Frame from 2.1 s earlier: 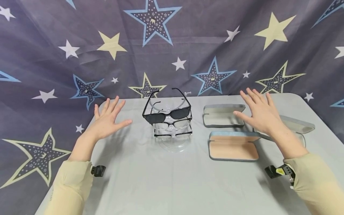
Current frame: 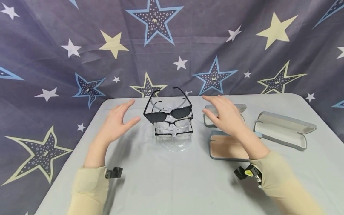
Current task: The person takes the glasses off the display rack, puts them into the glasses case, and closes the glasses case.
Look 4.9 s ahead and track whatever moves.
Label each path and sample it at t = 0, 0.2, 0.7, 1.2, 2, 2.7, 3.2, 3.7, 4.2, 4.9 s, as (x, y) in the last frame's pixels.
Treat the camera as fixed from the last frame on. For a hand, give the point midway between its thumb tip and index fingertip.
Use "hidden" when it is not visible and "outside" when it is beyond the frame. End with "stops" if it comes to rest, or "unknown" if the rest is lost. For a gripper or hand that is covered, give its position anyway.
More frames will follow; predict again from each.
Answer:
black sunglasses: (168, 113) (168, 113) (168, 113) (168, 114) (169, 113) (178, 111) (190, 115) (199, 120) (207, 120) (213, 117)
left hand: (134, 109) (137, 109) (142, 110) (145, 112) (146, 113) (152, 109) (164, 113) (173, 117) (181, 118) (187, 114)
right hand: (199, 103) (196, 104) (188, 105) (186, 106) (186, 106) (198, 103) (211, 108) (221, 113) (228, 113) (234, 109)

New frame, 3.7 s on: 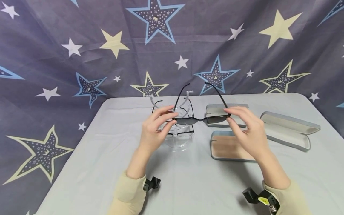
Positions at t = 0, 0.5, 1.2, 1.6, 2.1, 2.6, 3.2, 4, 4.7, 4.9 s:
black sunglasses: (200, 120) (209, 120) (214, 117) stops
left hand: (174, 117) (182, 118) (188, 114) (186, 112) (186, 112) (188, 115) (189, 117) (187, 115) (185, 111) (186, 112)
right hand: (223, 113) (230, 113) (236, 109) (236, 109) (236, 109) (235, 110) (234, 110) (229, 115) stops

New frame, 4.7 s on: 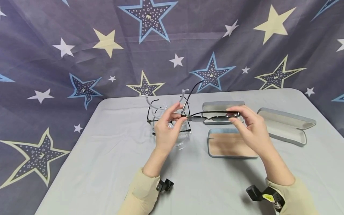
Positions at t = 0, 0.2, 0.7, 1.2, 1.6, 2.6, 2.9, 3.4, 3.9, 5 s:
black sunglasses: (209, 118) (209, 118) (209, 118) (209, 118) (211, 119) (222, 128) (228, 134) (231, 140) (233, 143) (236, 143)
left hand: (181, 110) (181, 111) (183, 112) (184, 114) (187, 116) (197, 126) (201, 131) (204, 136) (205, 137) (207, 139)
right hand: (225, 115) (225, 115) (225, 114) (225, 114) (229, 114) (242, 121) (248, 126) (251, 132) (252, 137) (253, 137)

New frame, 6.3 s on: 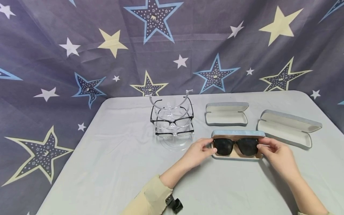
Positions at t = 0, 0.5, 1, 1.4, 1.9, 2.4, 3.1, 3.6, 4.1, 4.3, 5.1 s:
left hand: (211, 144) (212, 145) (213, 147) (211, 144) (209, 135) (215, 129) (215, 135) (216, 140) (216, 142) (215, 144) (214, 149)
right hand: (253, 142) (254, 143) (253, 143) (257, 141) (263, 130) (257, 131) (257, 137) (258, 140) (258, 143) (258, 147) (256, 149)

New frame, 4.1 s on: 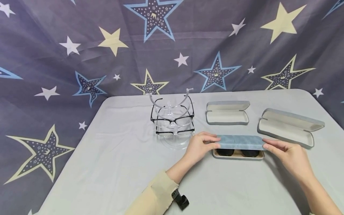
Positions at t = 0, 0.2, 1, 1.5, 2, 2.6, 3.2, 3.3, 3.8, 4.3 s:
left hand: (216, 141) (215, 143) (215, 148) (215, 149) (212, 149) (203, 144) (184, 140) (179, 138) (155, 127) (148, 121)
right hand: (259, 142) (259, 146) (257, 148) (257, 148) (257, 147) (249, 135) (228, 127) (225, 127) (211, 124) (199, 119)

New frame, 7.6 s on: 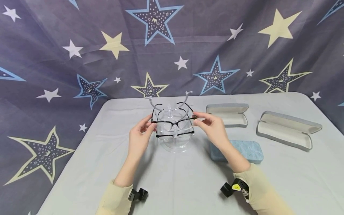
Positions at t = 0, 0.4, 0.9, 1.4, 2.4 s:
black-framed clear eyeglasses: (174, 124) (176, 129) (178, 136) (183, 143) (195, 154)
left hand: (151, 119) (151, 124) (152, 131) (156, 138) (165, 150)
right hand: (191, 117) (191, 123) (194, 128) (199, 134) (213, 145)

